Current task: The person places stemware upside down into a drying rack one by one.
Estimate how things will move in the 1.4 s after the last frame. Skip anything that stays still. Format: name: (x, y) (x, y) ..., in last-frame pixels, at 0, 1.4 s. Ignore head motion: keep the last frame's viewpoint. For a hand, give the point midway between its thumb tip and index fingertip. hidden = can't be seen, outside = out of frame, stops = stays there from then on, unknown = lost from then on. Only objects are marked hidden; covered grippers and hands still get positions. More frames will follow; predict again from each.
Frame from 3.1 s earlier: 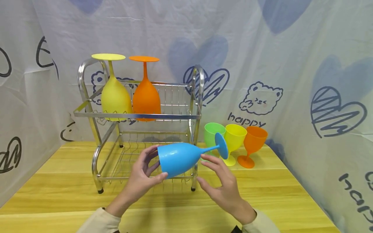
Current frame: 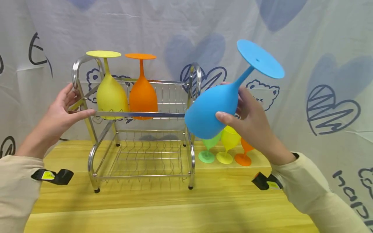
blue plastic goblet: (221, 104) (181, 80)
right hand: (218, 101) (179, 78)

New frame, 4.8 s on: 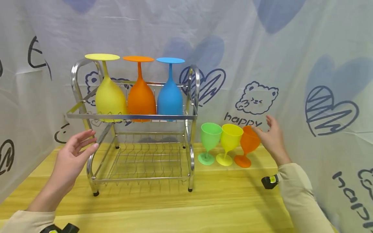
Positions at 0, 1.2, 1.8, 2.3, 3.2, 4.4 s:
orange plastic goblet: (249, 144) (249, 143) (252, 143) (239, 143) (201, 167) (187, 175)

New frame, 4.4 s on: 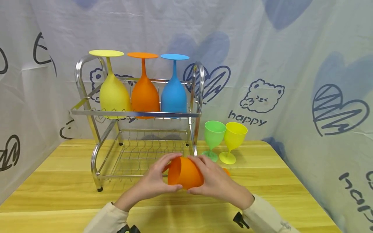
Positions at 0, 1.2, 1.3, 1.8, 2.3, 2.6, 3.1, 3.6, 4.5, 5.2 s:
orange plastic goblet: (190, 173) (186, 147) (187, 147) (189, 149) (184, 153) (179, 154) (173, 153) (160, 150) (126, 152) (124, 153)
left hand: (182, 167) (166, 147) (167, 147) (167, 149) (132, 146) (101, 139) (100, 147) stops
right hand: (187, 170) (196, 145) (193, 146) (189, 147) (182, 150) (178, 152) (172, 153) (159, 148) (129, 149) (127, 151)

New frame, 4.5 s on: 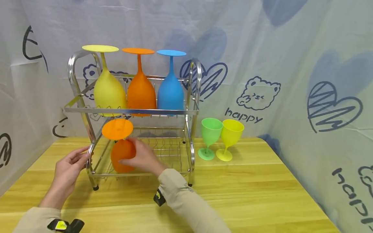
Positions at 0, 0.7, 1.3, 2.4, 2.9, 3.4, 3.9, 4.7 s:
left hand: (96, 147) (96, 147) (96, 147) (95, 147) (96, 147) (93, 149) (90, 149) (111, 156)
right hand: (125, 148) (123, 149) (121, 149) (120, 146) (126, 146) (160, 147) (226, 125) (234, 130)

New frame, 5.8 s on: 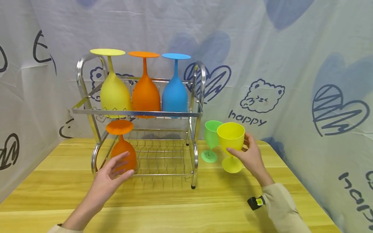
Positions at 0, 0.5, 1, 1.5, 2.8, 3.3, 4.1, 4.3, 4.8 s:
yellow plastic goblet: (231, 144) (214, 153) (202, 161) (191, 171) (187, 158) (182, 151) (185, 153) (185, 153) (186, 156)
left hand: (133, 158) (149, 157) (160, 159) (169, 163) (166, 159) (158, 153) (161, 154) (158, 151) (114, 142)
right hand: (231, 138) (214, 149) (200, 158) (188, 168) (190, 167) (192, 160) (185, 152) (184, 151) (184, 154)

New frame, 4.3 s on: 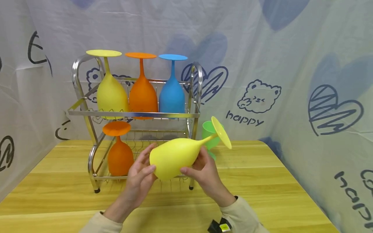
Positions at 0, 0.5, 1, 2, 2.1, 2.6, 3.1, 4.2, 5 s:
yellow plastic goblet: (183, 154) (183, 157) (176, 157) (151, 152) (150, 152) (147, 153) stops
left hand: (156, 152) (111, 143) (94, 149) (96, 151) (96, 151) (96, 151) (96, 151) (96, 151) (100, 152)
right hand: (182, 152) (181, 155) (173, 156) (153, 151) (151, 151) (149, 150) (147, 149) (152, 151) (202, 137)

